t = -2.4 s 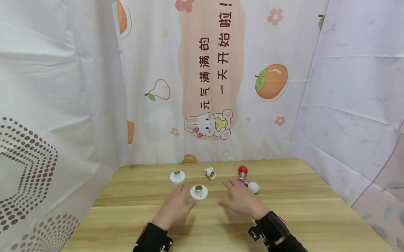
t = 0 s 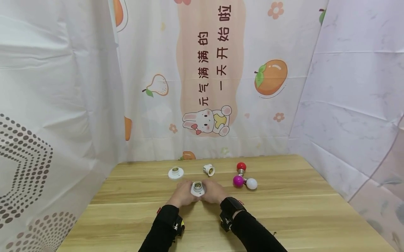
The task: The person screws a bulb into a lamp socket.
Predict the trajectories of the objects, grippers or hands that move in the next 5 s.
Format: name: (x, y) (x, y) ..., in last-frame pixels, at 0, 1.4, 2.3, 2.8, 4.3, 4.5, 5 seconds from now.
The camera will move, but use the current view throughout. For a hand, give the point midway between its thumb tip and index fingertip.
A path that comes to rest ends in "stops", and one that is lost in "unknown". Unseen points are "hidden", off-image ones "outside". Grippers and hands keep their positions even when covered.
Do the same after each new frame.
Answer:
white round lamp socket: (198, 188) (203, 189) (206, 188) (208, 188) (210, 180) (210, 177) (206, 173)
left hand: (201, 195) (206, 196) (208, 193) (209, 193) (210, 182) (209, 177) (207, 172)
right hand: (202, 194) (207, 197) (211, 195) (213, 194) (217, 185) (217, 181) (212, 178)

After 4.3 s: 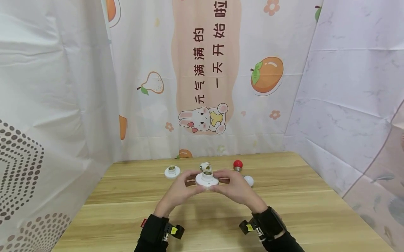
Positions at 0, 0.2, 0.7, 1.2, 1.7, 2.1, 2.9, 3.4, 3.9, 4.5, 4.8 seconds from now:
white round lamp socket: (207, 178) (206, 175) (202, 172) (200, 170) (199, 170) (197, 170) stops
left hand: (206, 180) (205, 175) (203, 170) (201, 167) (199, 166) (198, 165) (194, 163) stops
right hand: (214, 183) (213, 179) (209, 176) (204, 177) (203, 178) (206, 176) (232, 165) (241, 168) (245, 179) (248, 183) (248, 184)

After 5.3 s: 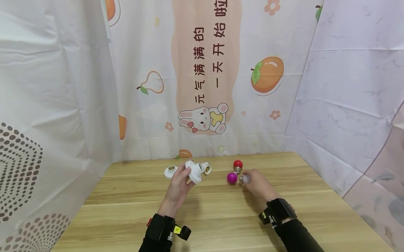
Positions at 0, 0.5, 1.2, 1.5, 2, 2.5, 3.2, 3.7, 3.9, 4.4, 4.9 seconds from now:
white round lamp socket: (195, 172) (196, 172) (197, 173) (197, 173) (198, 173) (200, 174) (201, 174) stops
white light bulb: (245, 179) (240, 176) (227, 173) (223, 171) (221, 168) (220, 168) (218, 170) stops
left hand: (195, 165) (195, 166) (197, 166) (197, 166) (199, 167) (201, 168) (203, 168) (203, 169) stops
right hand: (248, 182) (242, 177) (228, 173) (225, 171) (222, 169) (222, 168) (218, 171) stops

